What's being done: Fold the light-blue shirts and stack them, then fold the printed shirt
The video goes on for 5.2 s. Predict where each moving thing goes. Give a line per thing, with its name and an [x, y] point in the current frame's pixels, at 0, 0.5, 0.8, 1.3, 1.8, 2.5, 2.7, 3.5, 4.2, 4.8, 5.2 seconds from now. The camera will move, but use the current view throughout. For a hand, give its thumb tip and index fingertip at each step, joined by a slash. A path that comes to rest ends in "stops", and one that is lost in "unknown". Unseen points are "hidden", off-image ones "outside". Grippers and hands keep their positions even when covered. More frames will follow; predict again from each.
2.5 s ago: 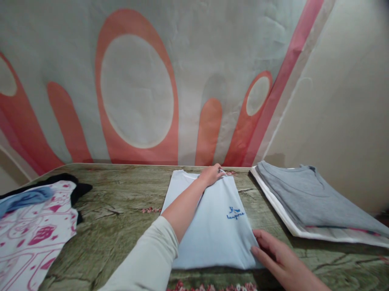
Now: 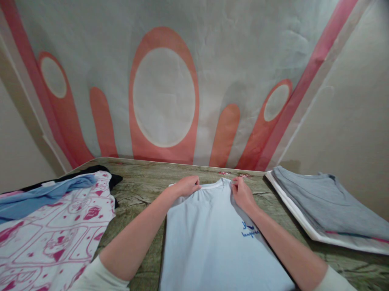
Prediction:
light-blue T-shirt with blue logo: [210, 230] [210, 227] [211, 222] [215, 223] [219, 222] stops
left hand: [200, 188]/[198, 188] [201, 187]/[199, 186] [204, 186]/[205, 182] [223, 203]/[219, 187] [222, 201]/[222, 188] [214, 191]/[213, 182] [200, 183]/[200, 183] [202, 183]/[200, 183] [233, 212]/[235, 201] [228, 204]/[230, 193] [233, 212]/[226, 195]
right hand: [234, 185]/[233, 181] [234, 185]/[234, 182] [234, 183]/[235, 182] [236, 186]/[236, 184] [248, 205]/[247, 198] [250, 208]/[249, 204] [248, 210]/[248, 204] [250, 213]/[247, 209] [232, 237]/[228, 216] [236, 217]/[232, 201] [227, 188]/[226, 177]

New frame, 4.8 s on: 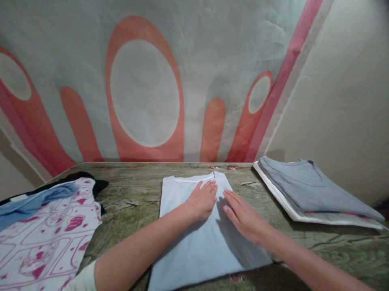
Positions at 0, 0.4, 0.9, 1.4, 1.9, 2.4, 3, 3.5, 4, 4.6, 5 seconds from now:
left hand: [218, 198]/[219, 187] [222, 205]/[215, 190] [222, 206]/[215, 190] [218, 200]/[215, 184] [216, 195]/[213, 182] unknown
right hand: [225, 210]/[221, 195] [216, 183]/[216, 172] [222, 185]/[224, 176] [231, 194]/[231, 183] [248, 209]/[245, 198] [246, 207]/[241, 202] [251, 229]/[240, 209] [240, 209]/[234, 198] [224, 218]/[224, 197] [222, 227]/[218, 203] unknown

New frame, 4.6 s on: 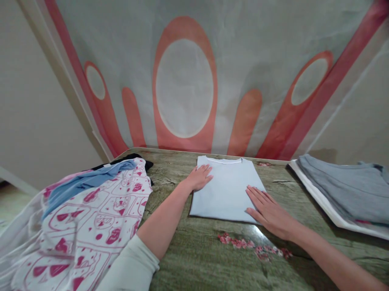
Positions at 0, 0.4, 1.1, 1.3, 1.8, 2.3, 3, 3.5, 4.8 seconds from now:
left hand: [213, 177]/[212, 168] [206, 171]/[205, 164] [214, 211]/[211, 193] [200, 208]/[199, 192] [193, 203]/[191, 200] [208, 220]/[209, 202] [227, 239]/[235, 223] [212, 176]/[210, 166] [203, 174]/[197, 168]

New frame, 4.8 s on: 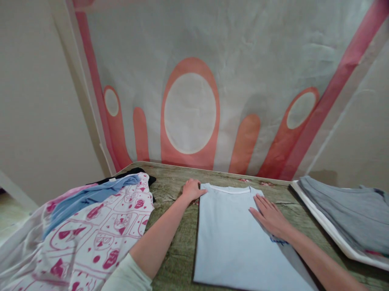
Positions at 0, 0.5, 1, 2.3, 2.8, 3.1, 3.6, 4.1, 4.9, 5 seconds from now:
left hand: [207, 192]/[200, 186] [206, 192]/[207, 183] [203, 187]/[201, 182] [210, 183]/[211, 179] [206, 187]/[206, 177] [214, 191]/[214, 183] [219, 196]/[214, 184] [218, 194]/[214, 183] [245, 220]/[246, 205] [235, 208]/[234, 190]

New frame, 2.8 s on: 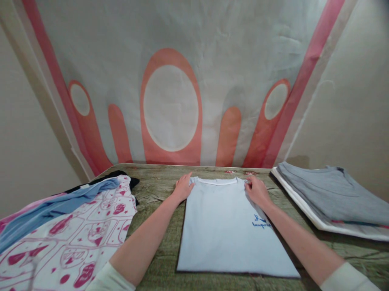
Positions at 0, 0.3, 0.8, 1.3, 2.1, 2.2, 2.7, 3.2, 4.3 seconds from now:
light-blue T-shirt with blue logo: [222, 218] [223, 216] [223, 216] [223, 216] [223, 216] [223, 216] [221, 217] [226, 219] [341, 178]
left hand: [193, 183]/[192, 173] [200, 186]/[200, 179] [205, 191]/[200, 179] [205, 189]/[200, 178] [230, 211]/[231, 196] [221, 200]/[219, 183] [194, 175]/[179, 169] [205, 183]/[202, 183] [284, 145]/[281, 145]
right hand: [248, 184]/[247, 180] [239, 186]/[240, 177] [244, 195]/[249, 186] [257, 214]/[257, 199] [273, 256]/[262, 223] [282, 257]/[271, 225] [286, 241]/[275, 224] [275, 232]/[266, 224] outside

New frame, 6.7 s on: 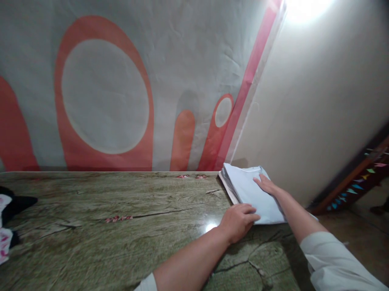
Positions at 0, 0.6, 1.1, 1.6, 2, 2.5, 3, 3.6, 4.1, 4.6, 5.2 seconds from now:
light-blue T-shirt with blue logo: [258, 193] [186, 230] stops
white shirt with pink print: [4, 234] [4, 234] [4, 234] [4, 234] hidden outside outside [140, 286] [152, 287] outside [154, 194]
left hand: [255, 222]/[263, 221] [235, 245]/[245, 226] [39, 279]/[66, 237] unknown
right hand: [254, 177]/[257, 173] [235, 186]/[237, 177] [189, 219]/[189, 205] [165, 236]/[165, 218] [164, 235]/[164, 218] [164, 233]/[164, 217] [155, 232]/[152, 223] [173, 204]/[172, 204] [179, 215]/[175, 197] [178, 215]/[172, 204] [214, 177]/[212, 172]

